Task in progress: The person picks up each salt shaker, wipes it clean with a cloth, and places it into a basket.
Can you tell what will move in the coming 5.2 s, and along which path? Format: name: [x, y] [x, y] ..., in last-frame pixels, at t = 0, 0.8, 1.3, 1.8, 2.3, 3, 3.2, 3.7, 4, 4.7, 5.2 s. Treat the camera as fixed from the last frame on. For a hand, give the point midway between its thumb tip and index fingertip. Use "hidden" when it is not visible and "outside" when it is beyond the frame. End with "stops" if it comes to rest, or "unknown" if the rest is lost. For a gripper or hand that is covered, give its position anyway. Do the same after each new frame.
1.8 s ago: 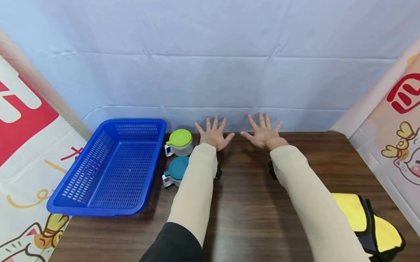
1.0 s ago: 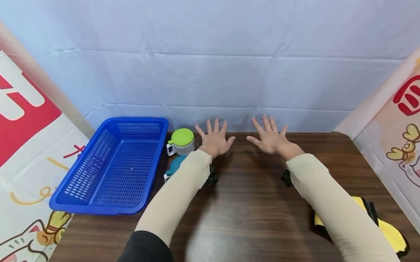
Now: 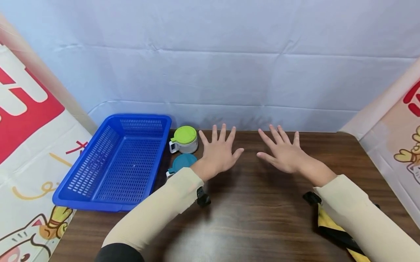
salt shaker with teal lid: [183, 162] [183, 162] [183, 162] [183, 162] [183, 162] [183, 162] [188, 167] [187, 166] [187, 166] [190, 171] [195, 166]
yellow cloth with black trim: [341, 231] [341, 231] [341, 231] [341, 231] [341, 231] [357, 219] [356, 219] [346, 218] [344, 218] [331, 207] [315, 193]
left hand: [243, 139] [221, 148] [201, 154] [191, 161] [182, 163] [176, 169] [175, 170] [177, 172] [174, 170] [175, 173] [179, 168]

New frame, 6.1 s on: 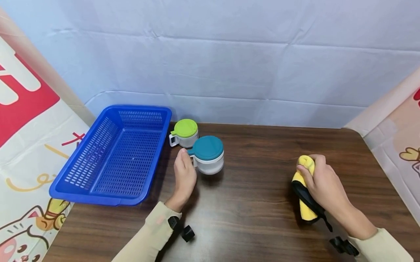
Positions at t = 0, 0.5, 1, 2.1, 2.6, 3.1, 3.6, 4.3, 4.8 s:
salt shaker with teal lid: [208, 154] [228, 145] [236, 143] [247, 140] [249, 140] [248, 141] [247, 145] [244, 148] [242, 148]
yellow cloth with black trim: [306, 190] [286, 187] [278, 187] [249, 187] [250, 187] [251, 188] [254, 193] [264, 194] [269, 188]
left hand: [192, 154] [211, 147] [221, 143] [231, 145] [233, 147] [232, 148] [229, 149] [226, 149] [224, 148]
right hand: [308, 162] [286, 161] [279, 158] [248, 157] [249, 157] [249, 160] [252, 165] [260, 167] [266, 163]

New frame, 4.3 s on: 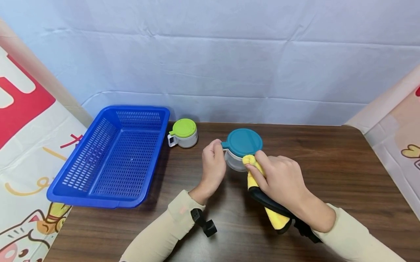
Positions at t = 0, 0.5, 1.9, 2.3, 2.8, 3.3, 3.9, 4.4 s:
yellow cloth with black trim: [264, 196] [270, 189] [274, 170] [277, 169] [274, 172] [266, 184] [252, 190] [246, 188]
right hand: [260, 167] [266, 163] [275, 142] [278, 140] [278, 143] [265, 155] [249, 160] [244, 159]

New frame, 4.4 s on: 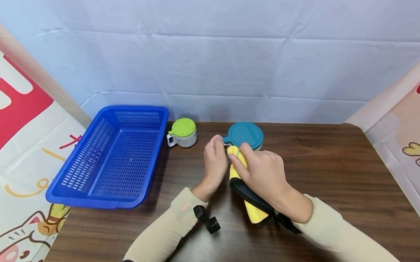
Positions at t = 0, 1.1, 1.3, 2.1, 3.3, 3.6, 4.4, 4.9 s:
salt shaker with teal lid: [245, 139] [244, 143] [244, 144] [242, 146] [237, 146] stops
yellow cloth with black trim: [246, 188] [250, 192] [252, 193] [259, 193] [267, 182] [267, 179] [268, 169] [267, 166]
right hand: [244, 158] [249, 163] [250, 164] [255, 166] [265, 153] [267, 151] [269, 139] [269, 136]

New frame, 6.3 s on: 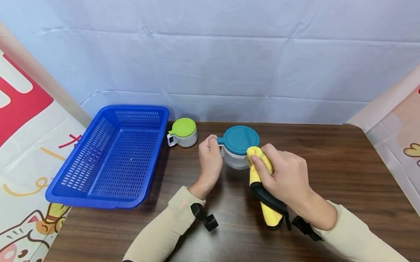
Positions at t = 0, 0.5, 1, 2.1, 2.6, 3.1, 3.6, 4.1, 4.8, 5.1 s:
yellow cloth with black trim: [263, 189] [249, 194] [245, 191] [245, 187] [246, 187] [250, 191] [254, 193] [259, 194] [267, 191] [269, 189]
right hand: [261, 158] [246, 163] [243, 160] [244, 158] [246, 159] [249, 162] [252, 164] [256, 165] [263, 162] [263, 161]

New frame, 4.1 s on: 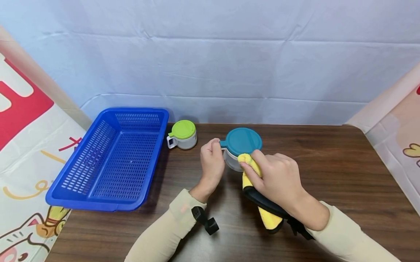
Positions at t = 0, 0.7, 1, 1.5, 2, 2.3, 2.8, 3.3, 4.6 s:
yellow cloth with black trim: [259, 195] [266, 193] [268, 191] [272, 187] [272, 183] [273, 180] [272, 177] [273, 173] [276, 177]
right hand: [255, 166] [262, 163] [262, 162] [266, 158] [267, 154] [269, 151] [269, 149] [272, 144] [271, 150]

